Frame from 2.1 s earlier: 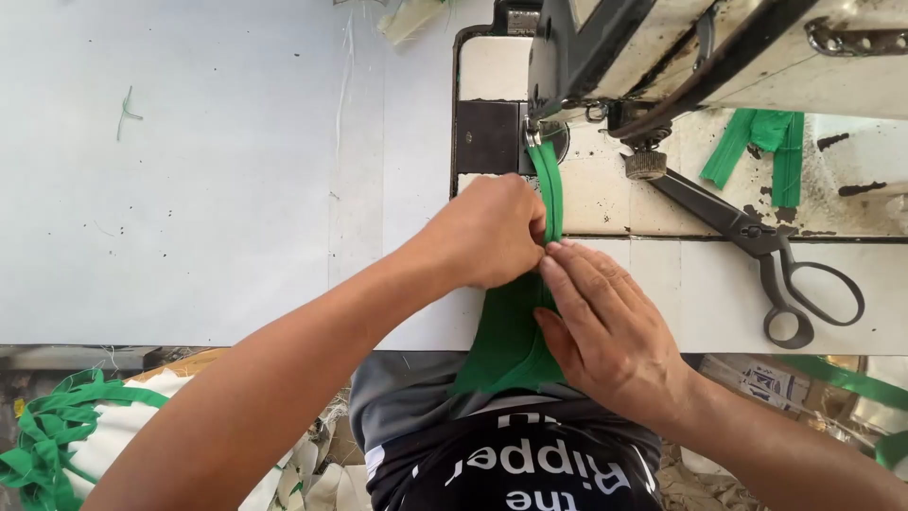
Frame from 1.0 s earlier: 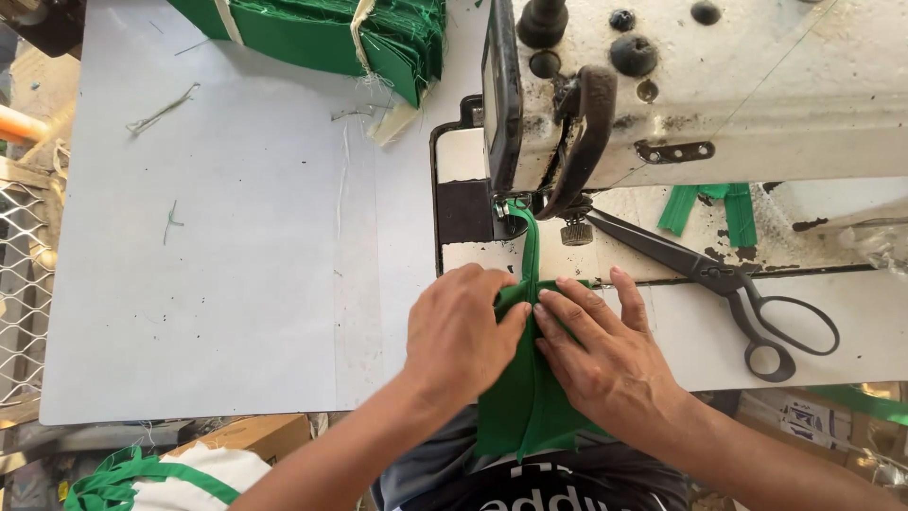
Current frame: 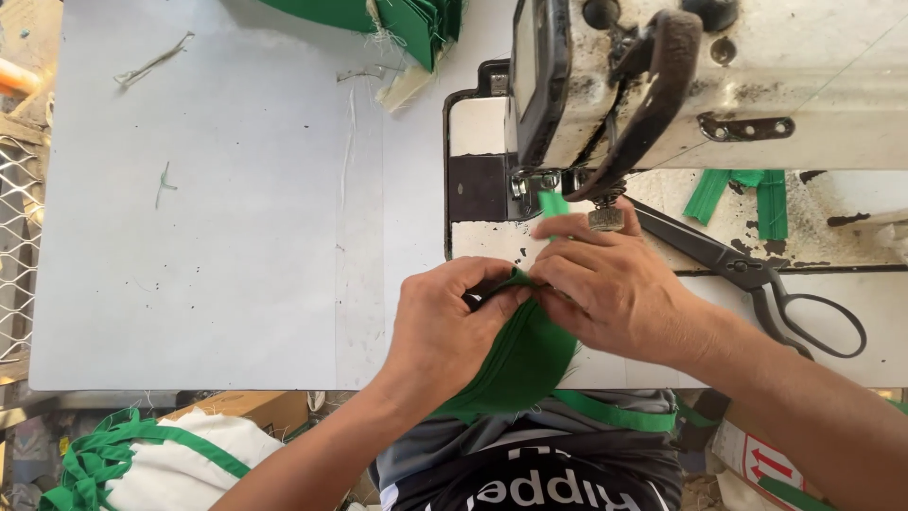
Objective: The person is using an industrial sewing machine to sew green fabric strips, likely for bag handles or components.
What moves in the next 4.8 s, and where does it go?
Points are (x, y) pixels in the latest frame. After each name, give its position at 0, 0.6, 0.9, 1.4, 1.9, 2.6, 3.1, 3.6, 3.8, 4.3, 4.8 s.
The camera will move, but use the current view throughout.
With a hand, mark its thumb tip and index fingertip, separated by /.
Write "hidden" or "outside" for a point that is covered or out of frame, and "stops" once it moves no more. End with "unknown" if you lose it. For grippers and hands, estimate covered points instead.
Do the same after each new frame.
green fabric panel with zipper: (522, 343) (507, 372) (495, 378) (406, 380) (418, 292) (387, 270) (385, 265) (386, 247) (390, 244) (385, 237) (389, 232)
left hand: (523, 293)/(520, 281) (512, 340)/(506, 335) (506, 347)/(509, 328) (391, 325)/(402, 333) (494, 222)/(492, 244) (522, 219)/(516, 225) (501, 271)/(512, 241) (502, 240)/(514, 219) (505, 239)/(516, 216) (506, 243)/(519, 215) (503, 255)/(489, 267)
right hand: (542, 280)/(545, 286) (521, 326)/(507, 325) (519, 332)/(497, 332) (427, 337)/(417, 323) (556, 298)/(528, 264) (543, 281)/(520, 268) (533, 270)/(518, 257) (523, 255)/(518, 240) (526, 254)/(519, 236) (533, 243)/(523, 230) (540, 253)/(528, 231)

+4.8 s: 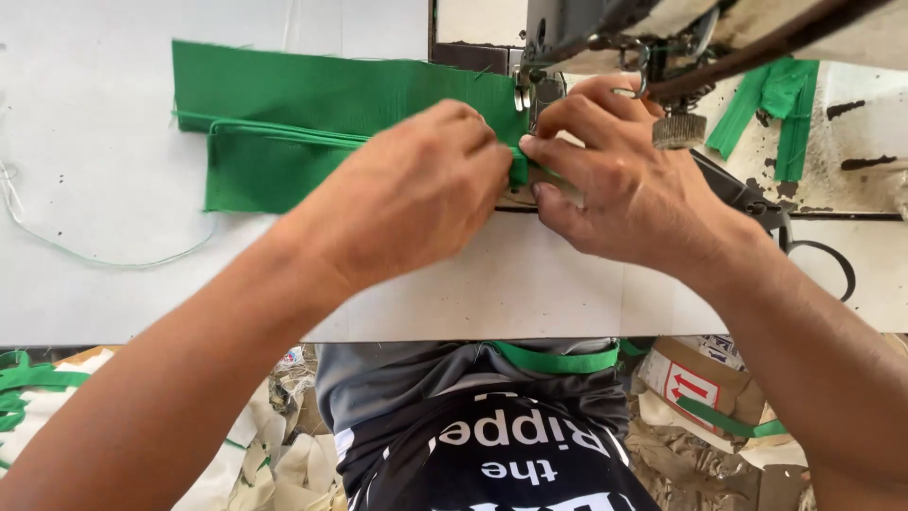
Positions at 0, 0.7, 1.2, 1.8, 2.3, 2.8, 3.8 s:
green fabric panel with zipper: (348, 136) (338, 92) (323, 77) (357, 96) (359, 134) (357, 138) (353, 102)
left hand: (500, 177)/(479, 191) (566, 165)/(504, 100) (488, 148)/(441, 124) (472, 140)/(469, 172) (478, 190)/(493, 154) (475, 223)/(506, 168) (518, 183)/(512, 112)
right hand: (540, 177)/(527, 149) (538, 123)/(553, 143) (522, 146)/(527, 136) (526, 128)/(554, 160) (538, 185)/(519, 150) (504, 241)/(528, 169) (503, 212)/(534, 113)

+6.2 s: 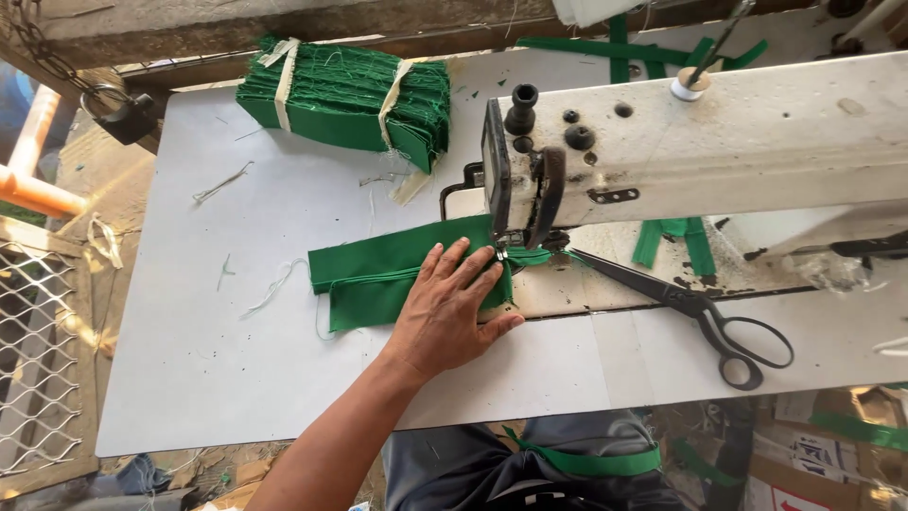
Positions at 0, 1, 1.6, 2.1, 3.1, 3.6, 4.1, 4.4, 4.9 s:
green fabric panel with zipper: (406, 273) (527, 351) (523, 346) (538, 314) (535, 280) (524, 343) (515, 343) stops
large black scissors: (687, 301) (674, 279) (732, 286) stops
left hand: (519, 322)/(500, 268) (511, 294)/(527, 260) (471, 347)/(504, 325) (485, 315)/(509, 313) (517, 278)/(518, 264) (509, 335)/(509, 341) (473, 371)/(510, 361) (507, 325)/(507, 301) (499, 342)/(511, 320)
right hand: (845, 367)/(859, 331) (670, 274)/(678, 247) (549, 360)/(521, 333) (617, 350)/(561, 309) (566, 289)/(597, 321) (590, 433)/(538, 398) (525, 415)/(509, 337) (524, 414)/(514, 342) (526, 410)/(517, 347)

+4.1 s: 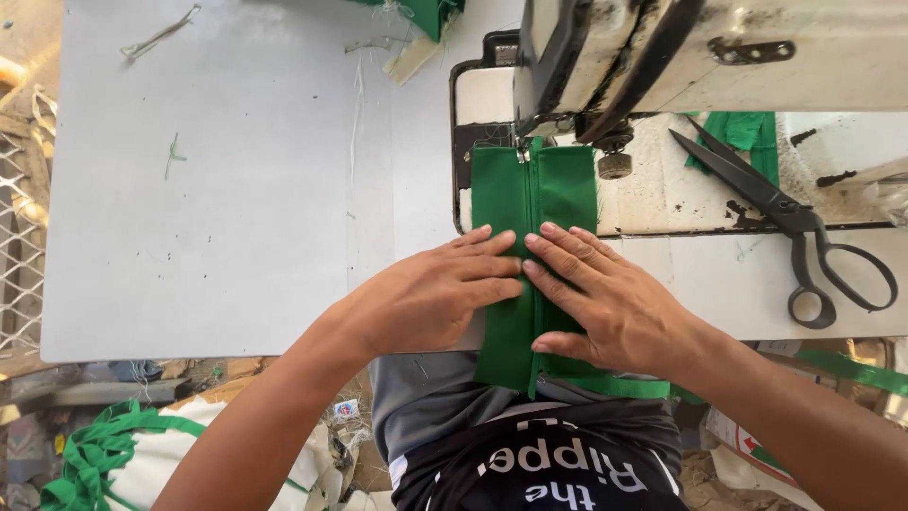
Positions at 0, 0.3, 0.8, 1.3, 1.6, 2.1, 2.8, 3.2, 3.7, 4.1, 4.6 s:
green fabric panel with zipper: (531, 267) (527, 270) (532, 268) (530, 249) (530, 245) (524, 196) (525, 174) (526, 156) (502, 130) (509, 138) (525, 170)
left hand: (478, 296)/(523, 287) (524, 245)/(526, 216) (511, 264)/(529, 239) (498, 248)/(528, 216) (501, 254)/(527, 218) (495, 216)/(514, 195) (508, 276)/(521, 257) (541, 217)/(549, 200) (536, 189)/(545, 191) (507, 202)/(516, 157) (518, 236)/(526, 235)
right hand: (533, 348)/(523, 260) (532, 346)/(528, 265) (536, 342)/(531, 271) (529, 310)/(527, 245) (529, 310)/(529, 244) (525, 274)/(527, 206) (565, 322)/(558, 262) (539, 244)/(539, 191) (572, 190)/(581, 212) (553, 186)/(541, 176) (532, 260)/(525, 248)

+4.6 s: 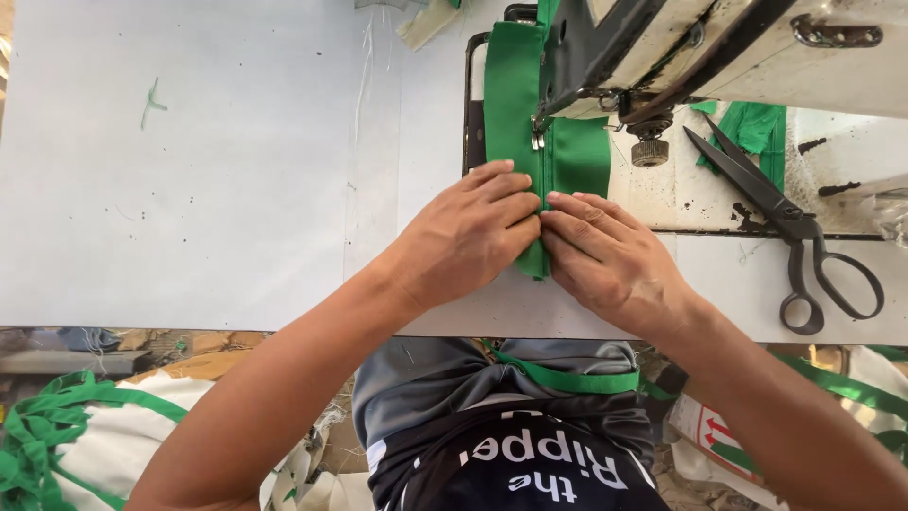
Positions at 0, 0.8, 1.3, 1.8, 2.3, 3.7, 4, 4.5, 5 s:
green fabric panel with zipper: (542, 153) (541, 146) (537, 128) (535, 120) (532, 111) (521, 86) stops
left hand: (527, 222)/(536, 222) (504, 252)/(538, 221) (519, 204)/(531, 196) (525, 215)/(534, 204) (511, 213)/(529, 202) (517, 180)/(533, 160) (545, 162)/(535, 157) (532, 168)/(540, 162) (539, 156)/(537, 157)
right hand: (541, 247)/(536, 235) (540, 244)/(540, 227) (541, 215)/(545, 206) (546, 226)/(542, 221) (543, 225)/(541, 214) (537, 165)/(542, 159) (543, 153)/(550, 157) (550, 161)/(550, 167) (557, 160)/(555, 159)

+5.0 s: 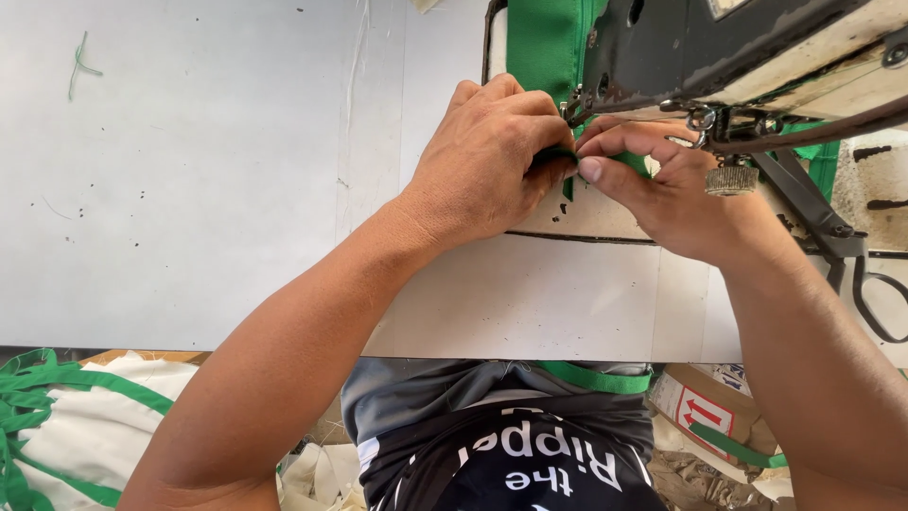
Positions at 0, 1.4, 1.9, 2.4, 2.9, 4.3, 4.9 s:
green fabric panel with zipper: (559, 71) (571, 15) (583, 11) (568, 19) (558, 20) (574, 29) (576, 14)
left hand: (573, 161)/(569, 161) (567, 167)/(577, 152) (568, 161)/(581, 144) (583, 176)/(579, 137) (544, 155)/(569, 152) (580, 154)/(551, 180) (563, 156)/(571, 143)
right hand: (591, 164)/(587, 160) (600, 149)/(599, 142) (608, 147)/(605, 130) (585, 177)/(588, 137) (648, 140)/(595, 133) (608, 166)/(621, 146) (572, 153)/(576, 134)

